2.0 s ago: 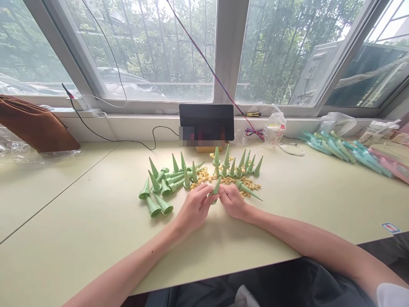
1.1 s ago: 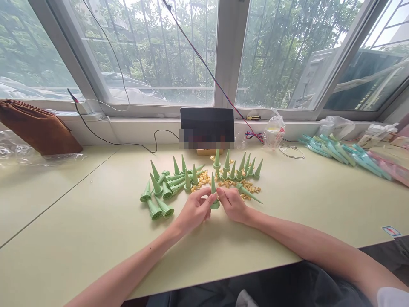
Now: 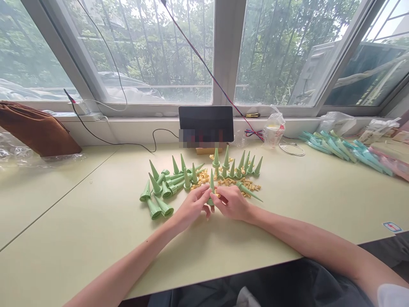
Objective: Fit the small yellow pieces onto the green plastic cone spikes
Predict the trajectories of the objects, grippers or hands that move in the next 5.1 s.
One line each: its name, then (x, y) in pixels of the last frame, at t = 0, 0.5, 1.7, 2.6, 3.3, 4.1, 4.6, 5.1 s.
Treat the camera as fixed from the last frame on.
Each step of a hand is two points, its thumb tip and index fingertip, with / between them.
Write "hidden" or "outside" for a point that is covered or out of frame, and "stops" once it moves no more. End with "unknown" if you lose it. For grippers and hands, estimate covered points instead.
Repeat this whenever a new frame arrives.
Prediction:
green plastic cone spike: (212, 188) (212, 188) (207, 184) (203, 185) stops
small yellow plastic piece: (213, 195) (214, 198) hidden hidden hidden (208, 184) (209, 190) (210, 193)
left hand: (216, 191)/(220, 192) (217, 193)/(223, 192) (209, 190)/(207, 193) (204, 187)/(198, 181) (192, 192)/(194, 194) (205, 188)/(207, 183) (209, 192)/(211, 190) (207, 191)/(210, 190)
right hand: (214, 196)/(224, 204) (214, 199)/(222, 207) (218, 185)/(223, 195) (219, 187)/(215, 184) (218, 188)/(214, 187) (213, 194)/(208, 187) (212, 199)/(209, 198) (213, 197)/(208, 197)

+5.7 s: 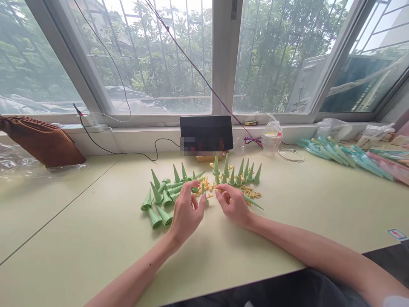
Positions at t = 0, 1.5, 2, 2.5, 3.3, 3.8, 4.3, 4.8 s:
small yellow plastic piece: (216, 190) (211, 198) stops
left hand: (204, 195)/(201, 186) (208, 197)/(207, 202) (208, 195)/(207, 199) (208, 195)/(206, 199) (208, 196)/(206, 200) (209, 199)/(208, 204) stops
right hand: (217, 193)/(215, 192) (214, 198)/(212, 200) (215, 199)/(211, 200) (216, 200)/(212, 202) (215, 199)/(212, 204) (214, 200)/(215, 207) stops

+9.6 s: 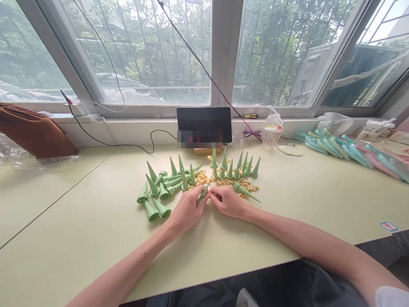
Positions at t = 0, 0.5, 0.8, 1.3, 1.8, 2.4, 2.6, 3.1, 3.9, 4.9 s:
green plastic cone spike: (204, 193) (204, 193) (204, 193) (204, 193) (204, 193) (204, 193) (204, 193) (204, 193) (200, 190) (178, 165)
left hand: (208, 195)/(203, 201) (208, 195)/(203, 202) (208, 195)/(203, 202) (208, 195)/(203, 202) (208, 196)/(204, 202) (208, 196)/(205, 203) (208, 196)/(205, 203) (208, 196)/(205, 203) (204, 193)/(204, 197) (185, 167)/(185, 169)
right hand: (212, 196)/(218, 202) (212, 196)/(218, 202) (212, 195)/(218, 201) (212, 195)/(218, 201) (212, 196)/(218, 202) (213, 195)/(219, 202) (213, 195)/(219, 202) (213, 195)/(219, 202) (212, 192)/(210, 196) (145, 266)/(135, 263)

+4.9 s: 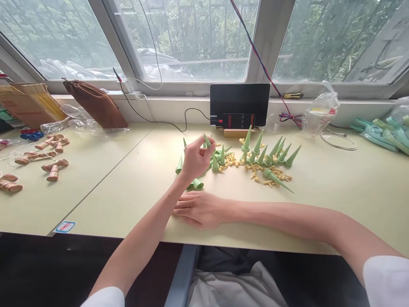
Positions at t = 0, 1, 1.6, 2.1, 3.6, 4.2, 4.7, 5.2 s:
green plastic cone spike: (208, 142) (224, 166) (225, 168) (227, 168) (228, 173) stops
small yellow plastic piece: hidden (232, 167) (234, 169) (235, 170) (233, 174) stops
left hand: (215, 146)/(213, 147) (230, 168)/(229, 169) (232, 170)/(232, 171) (233, 172)/(232, 173) (234, 178)/(234, 174) (234, 177)/(234, 179) stops
right hand: (179, 220)/(171, 217) (244, 174)/(234, 171) (242, 172)/(236, 171) (240, 174)/(236, 171) (237, 176)/(236, 177) (238, 174)/(239, 181) (238, 176)/(242, 184) (237, 177)/(236, 179)

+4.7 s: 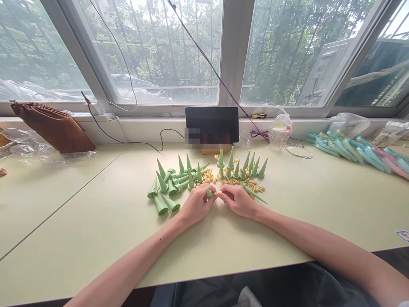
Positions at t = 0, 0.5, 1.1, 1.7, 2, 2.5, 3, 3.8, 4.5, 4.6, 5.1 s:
right hand: (219, 194)/(224, 201) (219, 195)/(218, 197) (220, 192)/(230, 204) (219, 195)/(229, 204) (219, 193)/(220, 198) (219, 195)/(225, 202) (219, 196)/(218, 197) (219, 194)/(223, 201) (219, 195)/(222, 201) (219, 195)/(224, 202) (219, 196)/(218, 195)

